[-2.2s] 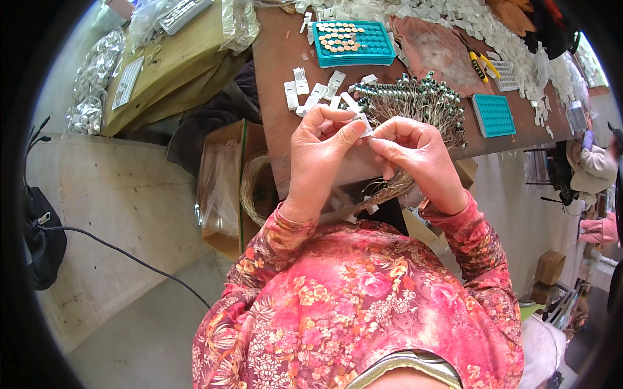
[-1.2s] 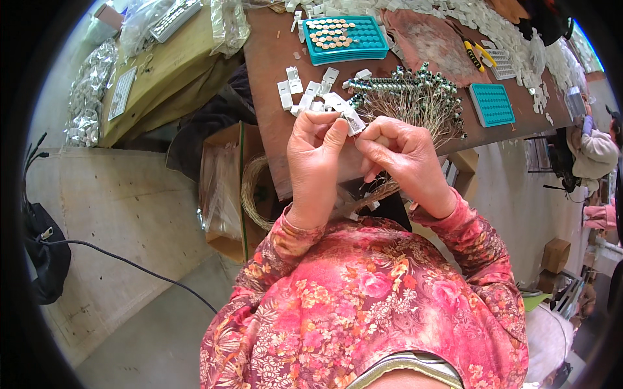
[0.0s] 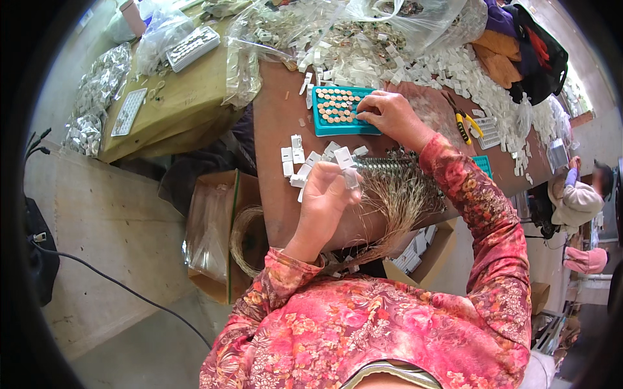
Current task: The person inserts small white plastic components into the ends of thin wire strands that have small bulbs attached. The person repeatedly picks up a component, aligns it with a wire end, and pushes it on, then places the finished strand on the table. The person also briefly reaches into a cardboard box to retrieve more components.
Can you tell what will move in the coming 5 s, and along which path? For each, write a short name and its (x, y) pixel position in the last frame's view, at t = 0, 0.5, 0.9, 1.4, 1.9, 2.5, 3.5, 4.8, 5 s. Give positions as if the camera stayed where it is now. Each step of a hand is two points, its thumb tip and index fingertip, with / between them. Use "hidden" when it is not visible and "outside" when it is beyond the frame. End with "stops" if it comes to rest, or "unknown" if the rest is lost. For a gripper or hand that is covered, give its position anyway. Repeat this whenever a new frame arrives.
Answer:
white plastic battery case with wire: (347, 166) (346, 164) (345, 165) (349, 167) (356, 170) (353, 169) (356, 170) (379, 195) (380, 193)
button cell batteries: hidden hidden (354, 99) (350, 174) (354, 177) hidden (358, 179) (378, 201) hidden
left hand: (338, 176)/(337, 170) (337, 176)/(338, 168) (337, 174)/(336, 167) (342, 174)/(340, 169) (347, 176)/(347, 171) (343, 173)/(345, 168) (345, 176)/(346, 169) (365, 191)/(373, 181) (366, 186)/(376, 175)
right hand: (362, 116)/(363, 110) (372, 104)/(372, 100) (361, 99)/(360, 94) (362, 177)/(360, 170) (368, 183)/(364, 177) (363, 185)/(356, 176) (366, 152)/(366, 147) (385, 180)/(380, 171) (384, 186)/(390, 173)

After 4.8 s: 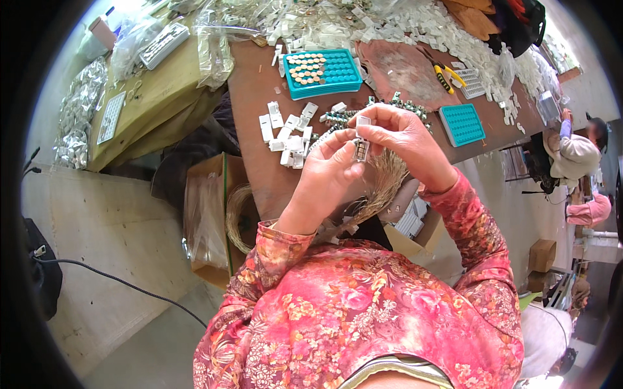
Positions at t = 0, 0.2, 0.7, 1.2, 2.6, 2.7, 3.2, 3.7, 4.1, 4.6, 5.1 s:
white plastic battery case with wire: (361, 144) (362, 141) (355, 140) hidden (339, 139) (343, 139) (343, 142) (341, 142) (341, 142) (350, 140) (353, 144)
left hand: (346, 141)/(353, 132) (346, 137)/(355, 126) (344, 138)/(357, 124) (356, 144)/(360, 137) (326, 141)/(328, 131) (330, 141)/(331, 132) (331, 141)/(332, 133) (329, 142)/(331, 133) (328, 142)/(331, 132) (333, 138)/(343, 126) (339, 141)/(347, 130)
right hand: (364, 126)/(358, 120) (364, 133)/(368, 119) (364, 150)/(358, 129) (366, 153)/(362, 138) (391, 64)/(391, 67) (397, 62)/(395, 65) (402, 67)/(402, 65) (405, 78)/(404, 79) (411, 84)/(409, 82) (380, 122)/(368, 104) (368, 130)/(355, 123)

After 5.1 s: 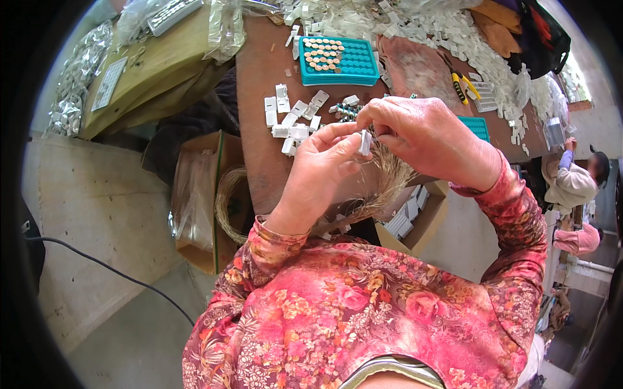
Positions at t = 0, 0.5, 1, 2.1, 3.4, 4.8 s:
white plastic battery case with wire: (365, 143) (370, 143) (368, 153) (364, 142) (367, 145) (301, 240)
left hand: (349, 137)/(359, 125) (358, 137)/(363, 126) (366, 141)/(368, 137) (350, 133)/(364, 127) (355, 137)/(366, 133) (303, 247)/(304, 229)
right hand: (384, 130)/(373, 122) (385, 132)/(375, 122) (389, 134)/(378, 116) (381, 141)/(385, 133) (377, 145)/(381, 139) (404, 223)/(408, 214)

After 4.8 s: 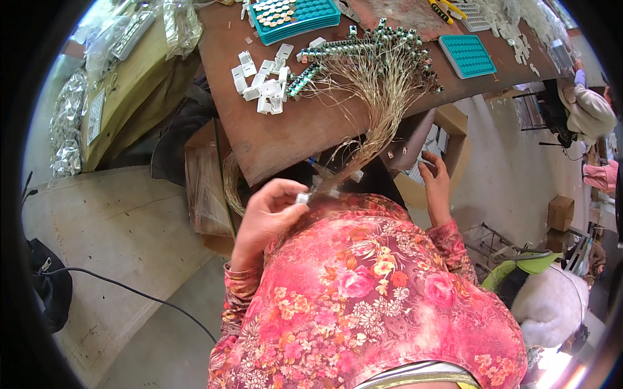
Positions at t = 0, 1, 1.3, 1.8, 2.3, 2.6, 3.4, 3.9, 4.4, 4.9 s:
left hand: (306, 206)/(304, 187) (328, 206)/(335, 186) (328, 206)/(334, 186) (321, 197)/(324, 183) (367, 151)/(374, 140) (366, 147)/(367, 141) (362, 144)/(363, 141) (356, 151)/(361, 152) (366, 161)/(371, 147) (373, 158)/(361, 150)
right hand: (420, 164)/(423, 155) (447, 163)/(450, 154) (461, 152)/(463, 140) (426, 147)/(421, 141) (403, 147)/(408, 143) (388, 139)/(391, 138) (389, 143)/(388, 145) stops

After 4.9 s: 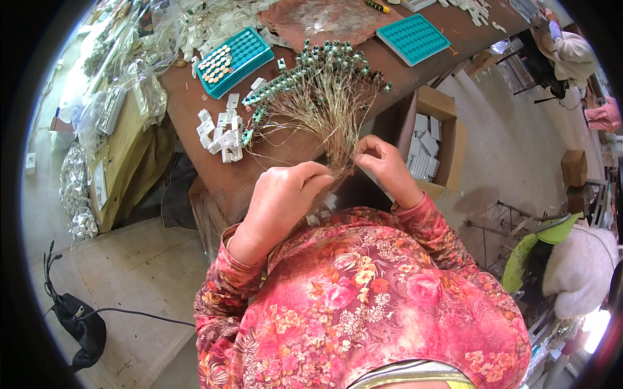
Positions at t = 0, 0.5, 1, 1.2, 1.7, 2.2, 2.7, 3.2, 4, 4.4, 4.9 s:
small green circuit board with wire strand: hidden hidden hidden hidden (364, 177) (358, 129) (318, 93) (278, 68) (268, 98) (300, 138) (335, 164)
left hand: (329, 179)/(319, 173) (316, 181)/(311, 185) (327, 167)/(323, 171) (323, 169)/(320, 172) (310, 177)/(312, 181) (294, 170)/(304, 176) (274, 144)/(282, 135) (292, 114)/(275, 94) (248, 130)/(245, 113) (198, 158)/(192, 149) (216, 112)/(203, 115)
right hand: (356, 157)/(357, 157) (358, 153)/(354, 156) (357, 155)/(357, 156) (356, 156)/(358, 156) (361, 151)/(359, 149) (373, 144)/(369, 121) (297, 85)/(289, 84) (268, 67)/(262, 60) (281, 100)/(261, 81) (310, 139)/(297, 122) (345, 184)/(330, 152)

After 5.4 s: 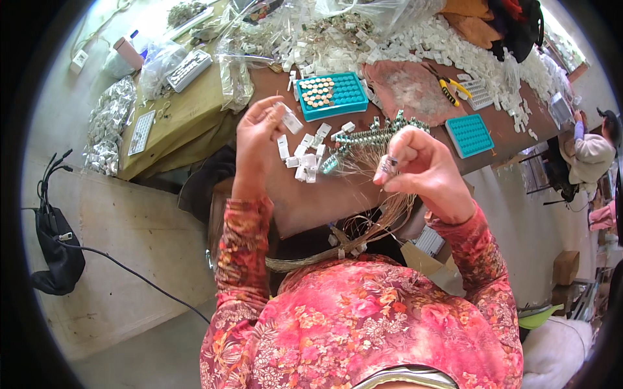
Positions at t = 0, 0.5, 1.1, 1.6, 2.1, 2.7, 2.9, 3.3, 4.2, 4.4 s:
white hinged plastic battery case: (289, 119) (339, 143) (299, 152) (306, 154) (307, 151) (312, 151) (311, 150) (322, 145) (350, 148) (330, 128)
small green circuit board with wire strand: (390, 165) (353, 133) (340, 141) (345, 140) (348, 149) (345, 149) (346, 136) (349, 139) (347, 156) (335, 142)
left hand: (282, 108)/(283, 102) (328, 136)/(331, 132) (333, 144)/(332, 129) (336, 149)/(337, 137) (343, 153)/(343, 140) (323, 149)/(321, 128) (327, 161)/(333, 141) (333, 155)/(335, 134) (346, 163)/(338, 146) (333, 148)/(324, 138)
right hand: (386, 187)/(393, 155) (358, 149)/(362, 129) (352, 149)/(349, 140) (354, 142)/(352, 142) (359, 145)/(351, 147) (358, 140)/(349, 138) (362, 133)/(353, 131) (364, 136)/(352, 132) (350, 154)/(349, 152) (344, 152)/(351, 159)

